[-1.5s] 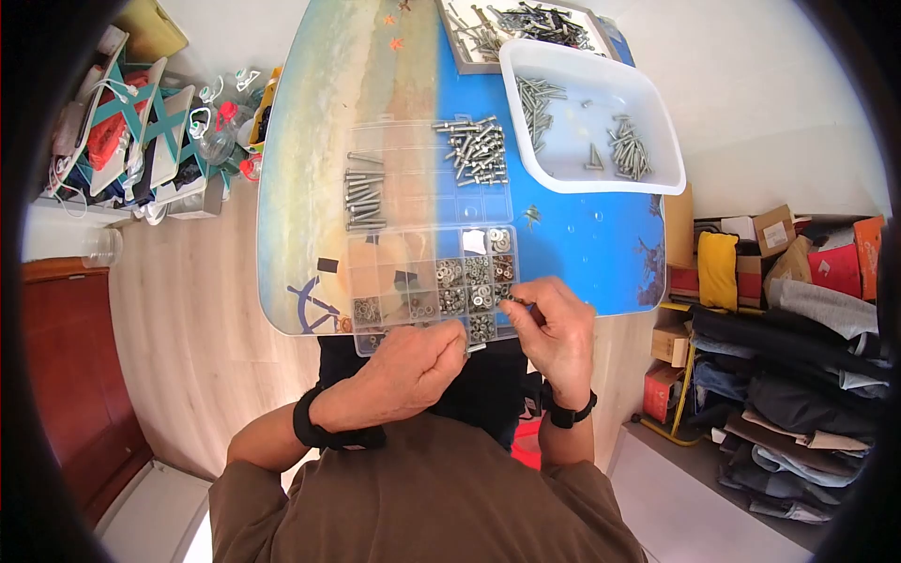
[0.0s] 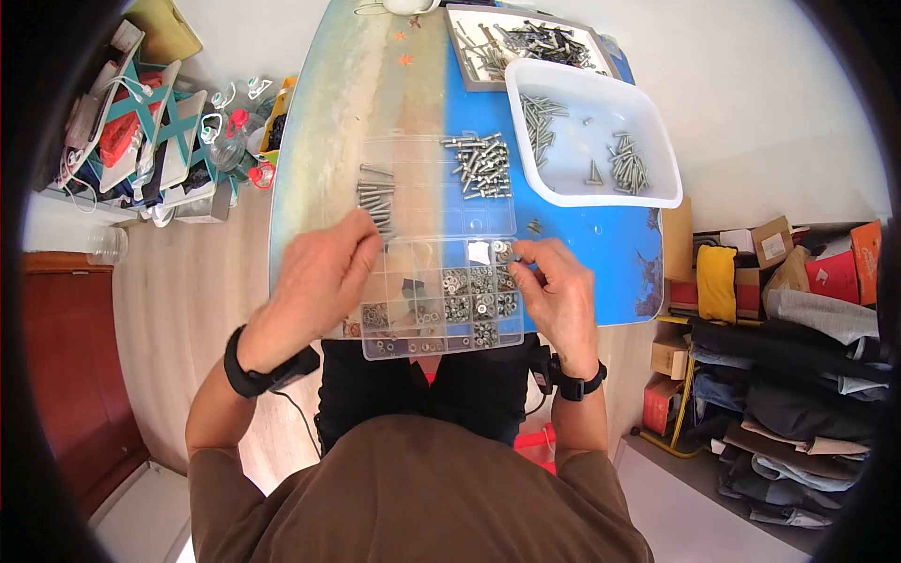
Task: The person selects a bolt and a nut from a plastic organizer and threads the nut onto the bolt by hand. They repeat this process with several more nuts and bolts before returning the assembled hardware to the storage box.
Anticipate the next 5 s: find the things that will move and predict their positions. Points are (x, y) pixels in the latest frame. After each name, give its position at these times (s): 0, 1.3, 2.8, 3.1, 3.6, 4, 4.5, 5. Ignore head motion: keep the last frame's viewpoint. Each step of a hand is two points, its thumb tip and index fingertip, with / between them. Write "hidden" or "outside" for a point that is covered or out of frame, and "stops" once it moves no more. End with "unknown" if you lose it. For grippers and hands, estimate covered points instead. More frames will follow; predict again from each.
silver bolt: hidden (492, 190) (458, 344) (469, 361) (467, 370) (463, 369) (463, 365) (470, 372)
left hand: (375, 242)/(366, 243) (348, 195)/(350, 185) (461, 366)/(460, 337) (456, 378)/(463, 350) (457, 381)/(458, 367) (448, 369)/(448, 366) (448, 361)/(440, 370) (458, 369)/(442, 384)
right hand: (517, 268)/(519, 251) (513, 227)/(512, 202) (469, 355)/(461, 339) (473, 378)/(471, 359) (473, 378)/(473, 365) (464, 379)/(464, 363) (466, 372)/(466, 365) (473, 387)/(485, 344)

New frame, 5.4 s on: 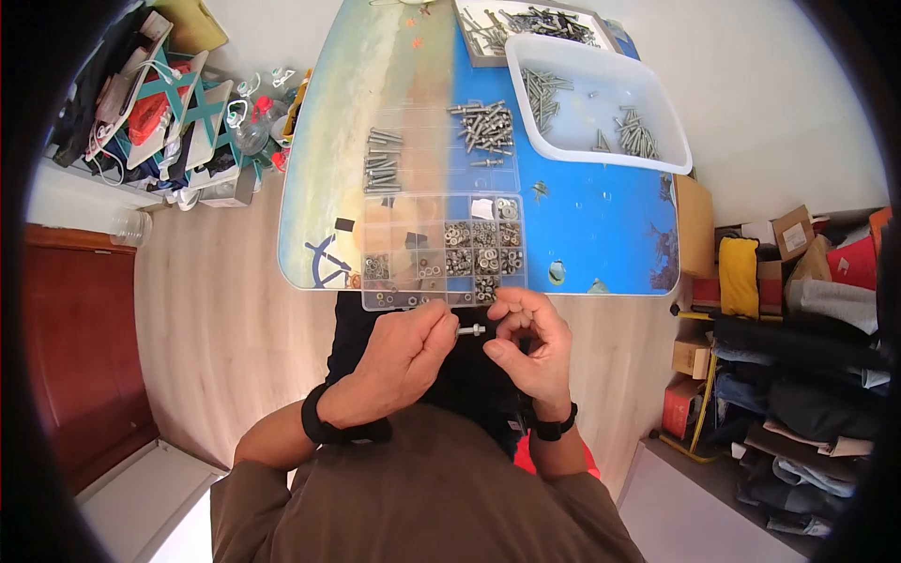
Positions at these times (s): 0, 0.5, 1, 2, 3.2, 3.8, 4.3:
silver bolt: (469, 331) (476, 334) (467, 333) (453, 327) (472, 305) (469, 288) (480, 303)
small steel nut: (476, 331) (484, 333) (478, 334) hidden hidden (512, 257) hidden
left hand: (454, 320)/(438, 335) (457, 324)/(443, 337) (451, 322)/(433, 337) (441, 315)/(425, 329) (460, 293)/(445, 309) (457, 272)/(436, 302) (465, 287)/(449, 312)
right hand: (478, 342)/(499, 289) (481, 340)/(491, 300) (480, 346)/(481, 322) (454, 335)/(457, 323) (478, 309)/(484, 307) (514, 264)/(521, 252) (464, 311)/(470, 285)

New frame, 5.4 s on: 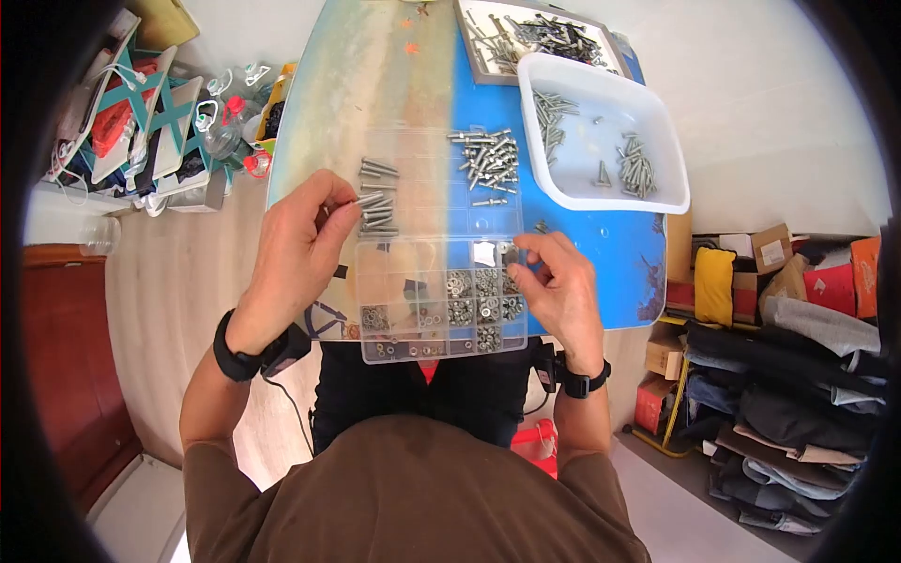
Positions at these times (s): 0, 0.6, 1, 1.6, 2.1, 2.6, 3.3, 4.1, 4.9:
silver bolt: (366, 200) (379, 168) hidden hidden hidden hidden hidden hidden hidden
silver bolt: (490, 203) (490, 203) (490, 203) (487, 210) (515, 314) (498, 372) (495, 375) (473, 370) (481, 369)
small steel nut: hidden (491, 200) (491, 200) (503, 260) (514, 322) (498, 380) (495, 381) (473, 374) (477, 373)
left hand: (352, 207)/(346, 211) (358, 178)/(355, 172) (347, 184)/(346, 164) (319, 227)/(319, 197) (457, 366)/(461, 349) (481, 401)/(481, 382) (477, 395)/(481, 381) (461, 376)/(467, 373) (455, 373)/(461, 379)
right hand: (518, 269)/(521, 247) (517, 270)/(523, 246) (514, 222)/(510, 203) (498, 217)/(501, 209) (525, 321)/(511, 298) (507, 385)/(512, 373) (501, 391)/(507, 376) (478, 381)/(481, 357) (482, 382)/(502, 346)

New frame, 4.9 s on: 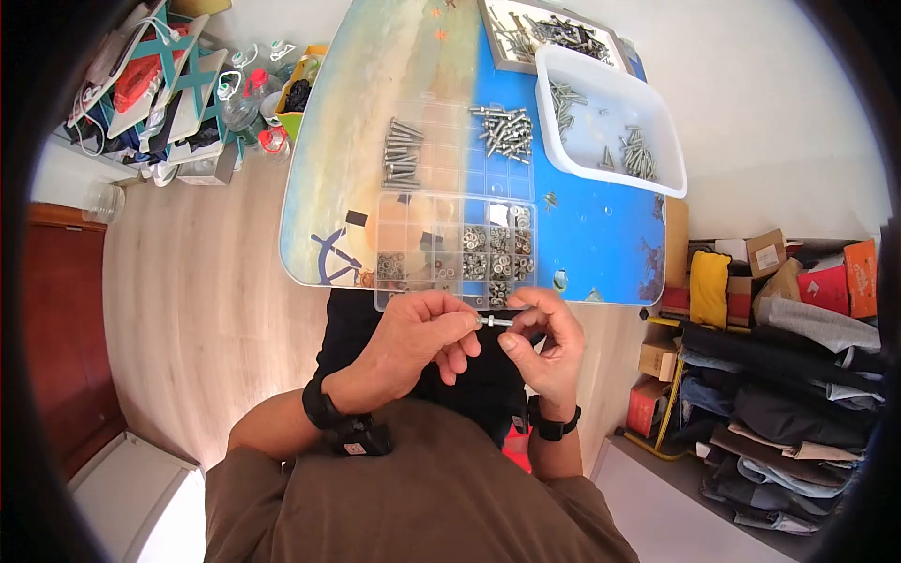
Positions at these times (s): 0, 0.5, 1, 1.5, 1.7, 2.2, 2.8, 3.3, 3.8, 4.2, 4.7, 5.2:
silver bolt: (494, 321) (512, 327) (506, 322) (512, 326) (518, 327) (514, 320) (522, 316) (524, 316) (523, 314) (517, 314) (515, 304) (516, 301)
small steel nut: (491, 321) (509, 327) (509, 322) (518, 326) (523, 327) (522, 321) (532, 317) (536, 319) (534, 315) hidden hidden hidden
left hand: (472, 315)/(476, 324) (487, 319)/(491, 329) (485, 315)/(488, 326) (491, 316)/(493, 329) (494, 314)/(495, 327) (493, 310)/(493, 324) (500, 307)/(500, 318) (503, 308)/(501, 318) (503, 307)/(501, 317) (504, 305)/(503, 317) (506, 310)/(502, 305) (502, 294)/(493, 301)
right hand: (495, 333)/(516, 296) (502, 332)/(526, 294) (507, 333)/(531, 297) (510, 330)/(532, 298) (507, 337)/(531, 298) (512, 330)/(535, 294) (515, 329)/(524, 309) (521, 327)/(527, 310) (525, 325)/(526, 308) (524, 318)/(521, 314) (526, 308)/(527, 305) (524, 300)/(524, 296)

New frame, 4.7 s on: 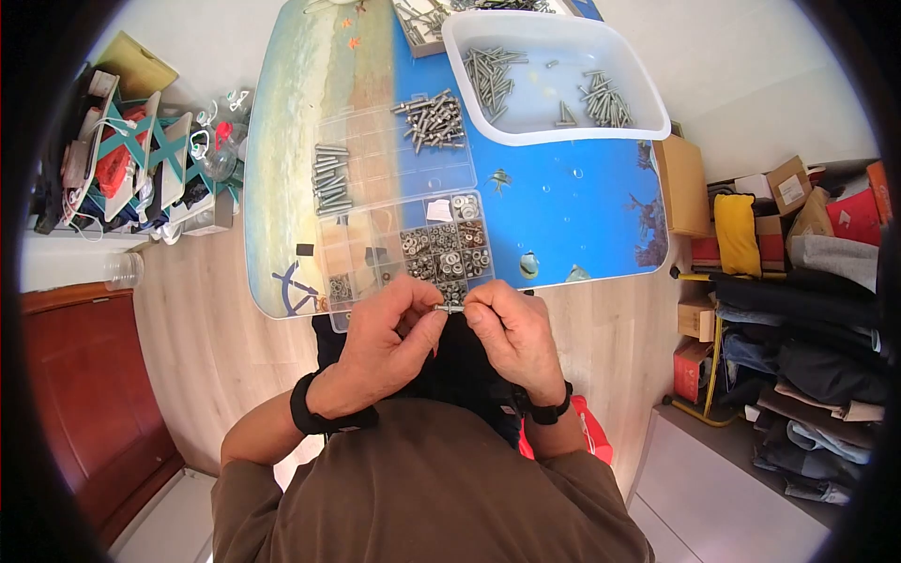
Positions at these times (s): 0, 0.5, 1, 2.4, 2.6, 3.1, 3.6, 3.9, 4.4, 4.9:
silver bolt: (449, 308) (450, 306) (440, 301) (438, 311) (439, 314) (442, 317) (426, 299) (426, 295) (431, 322) (340, 254)
left hand: (441, 317)/(437, 312) (431, 301)/(429, 308) (423, 290)/(419, 312) (426, 294)/(411, 335) (426, 296)/(412, 337) (422, 302)/(407, 337) (406, 279)/(396, 321) (408, 277)/(398, 315) (417, 311)/(406, 338) (327, 264)/(329, 277)
right hand: (468, 309)/(472, 305) (463, 301)/(467, 296) (448, 305)/(457, 290) (449, 318)/(455, 307) (450, 325)/(457, 312) (443, 323)/(458, 313) (476, 272)/(488, 257) (469, 282)/(483, 252) (422, 333)/(422, 312) (472, 227)/(473, 212)

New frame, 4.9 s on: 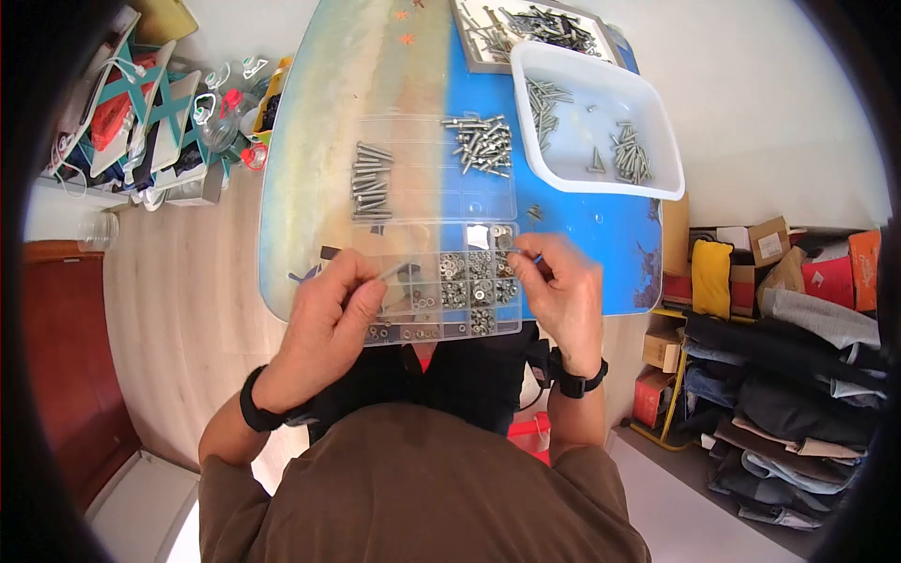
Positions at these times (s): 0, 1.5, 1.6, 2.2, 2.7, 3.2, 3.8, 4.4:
silver bolt with nut: hidden (493, 178) (492, 179) (479, 191) (459, 314) (491, 366) (476, 373) (471, 370)
left hand: (380, 283)/(375, 294) (353, 206)/(356, 176) (354, 208)/(356, 176) (345, 227)/(350, 184) (449, 326)/(468, 333) (472, 371)/(476, 355) (470, 383)/(471, 370) (445, 365)/(448, 373)
right hand: (516, 262)/(521, 248) (500, 193)/(504, 178) (500, 192)/(506, 182) (495, 213)/(504, 206) (457, 340)/(469, 331) (492, 365)/(496, 351) (488, 371)/(487, 362) (465, 378)/(475, 340)

